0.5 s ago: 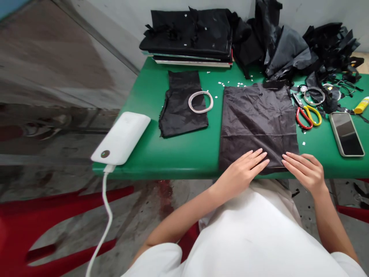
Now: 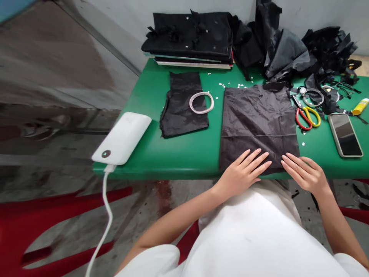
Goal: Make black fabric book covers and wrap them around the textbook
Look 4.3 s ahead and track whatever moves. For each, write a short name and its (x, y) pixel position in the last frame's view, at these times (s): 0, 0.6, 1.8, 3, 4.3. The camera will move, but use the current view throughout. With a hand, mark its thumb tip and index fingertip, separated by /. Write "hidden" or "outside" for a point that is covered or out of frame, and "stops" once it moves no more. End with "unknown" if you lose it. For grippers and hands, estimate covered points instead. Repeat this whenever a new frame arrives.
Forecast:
large black fabric sheet: (259, 129) (259, 129) (259, 133) (261, 137) (259, 133)
left hand: (260, 179)/(271, 162) (268, 183)/(277, 160) (262, 115)/(272, 104) (262, 103)/(270, 95) (250, 93)/(252, 91)
right hand: (290, 169)/(281, 164) (290, 172)/(281, 163) (273, 172)/(274, 158) (244, 92)/(250, 82) (264, 97)/(264, 89)

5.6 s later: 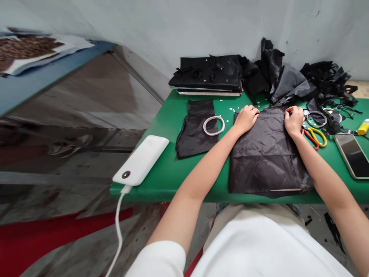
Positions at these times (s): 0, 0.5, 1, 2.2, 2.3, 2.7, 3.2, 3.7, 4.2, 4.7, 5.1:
right hand: (287, 113)/(286, 111) (287, 111)/(286, 112) (287, 111)/(285, 111) (275, 117)/(274, 113) (275, 117)/(275, 113) (271, 121)/(275, 113) (283, 116)/(278, 112) (283, 113)/(282, 114) (286, 107)/(291, 119) (289, 111)/(289, 99) (275, 115)/(271, 114)

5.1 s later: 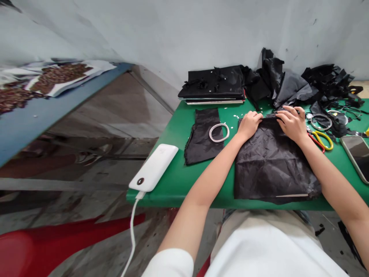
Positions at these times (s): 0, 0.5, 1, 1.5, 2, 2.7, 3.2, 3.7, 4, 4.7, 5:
white tape roll: (219, 132) (219, 132) (219, 132) (219, 132) (219, 132) (219, 132) (219, 132) (221, 126) (222, 122) (262, 126) (261, 126)
left hand: (260, 120)/(262, 120) (260, 122)/(261, 121) (260, 128)/(266, 117) (265, 140)/(265, 127) (265, 148)/(268, 130) (266, 149)/(267, 135) (263, 143)/(265, 125) (226, 136)/(226, 134) (226, 128)/(226, 129) (265, 138)/(262, 128) (264, 138)/(263, 127)
right hand: (278, 119)/(274, 118) (281, 126)/(280, 128) (279, 134)/(277, 138) (274, 142)/(273, 147) (272, 145)/(272, 146) (255, 132)/(265, 140) (263, 141)/(273, 147) (262, 142)/(272, 150) (260, 142)/(268, 151) (259, 141)/(263, 140) (259, 142)/(258, 136)

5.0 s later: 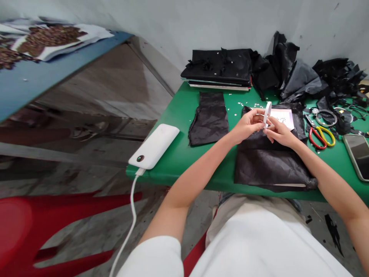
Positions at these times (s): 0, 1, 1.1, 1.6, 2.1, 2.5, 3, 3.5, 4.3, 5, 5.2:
left hand: (269, 127)/(268, 116) (262, 105)/(269, 113) (266, 112)/(271, 117) (271, 123)/(272, 128) (265, 124)/(263, 130) (266, 124)/(264, 129) (264, 125)/(261, 129) (261, 127)/(257, 130) (271, 120)/(267, 120) (268, 122)/(268, 113) (271, 128)/(272, 114)
right hand: (262, 132)/(261, 125) (267, 133)/(263, 132) (267, 133)/(262, 132) (264, 133)/(265, 135) (266, 134)/(264, 136) (265, 133)/(266, 135) (264, 133)/(263, 134) (264, 134)/(261, 133) (264, 132)/(267, 137) stops

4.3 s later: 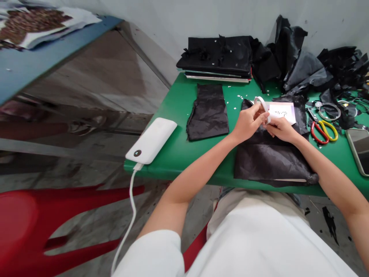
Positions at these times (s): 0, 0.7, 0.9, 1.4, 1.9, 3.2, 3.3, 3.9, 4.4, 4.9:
white tape roll: (262, 110) (264, 110) (268, 112) (264, 113) (266, 112) (268, 115) (269, 116) stops
red and yellow scissors: (321, 129) (321, 129) (321, 129) (321, 129) hidden (293, 119) (292, 119) (293, 118) (293, 119) (310, 111)
left hand: (272, 113)/(268, 113) (269, 115)/(269, 106) (272, 122)/(273, 107) (271, 112)/(264, 100) (272, 117)/(267, 103) (273, 121)/(271, 106) (274, 123)/(273, 108) (275, 125)/(273, 111) stops
right hand: (264, 126)/(268, 132) (262, 127)/(269, 134) (262, 128)/(267, 134) (263, 125)/(263, 126) unknown

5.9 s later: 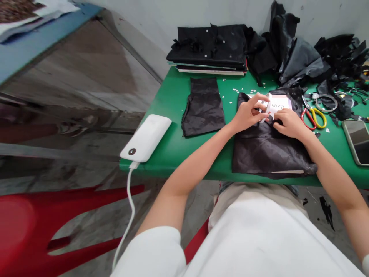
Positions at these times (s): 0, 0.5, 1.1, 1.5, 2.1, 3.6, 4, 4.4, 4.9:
large black fabric sheet: (272, 139) (272, 139) (273, 139) (272, 135) (272, 133) (271, 136) (270, 130) (270, 131) (272, 138)
white tape roll: (266, 109) (209, 96) (216, 100) stops
left hand: (272, 117)/(270, 103) (224, 99)/(223, 86) (251, 105)/(260, 89) (255, 96)/(259, 86) (263, 92)/(264, 88) stops
right hand: (274, 124)/(275, 126) (273, 125)/(276, 128) (276, 122)/(281, 123) (293, 95)/(295, 99) (288, 95)/(300, 76) (267, 116)/(271, 101) (258, 164)/(249, 139) (266, 178)/(251, 159) (256, 116)/(254, 116)

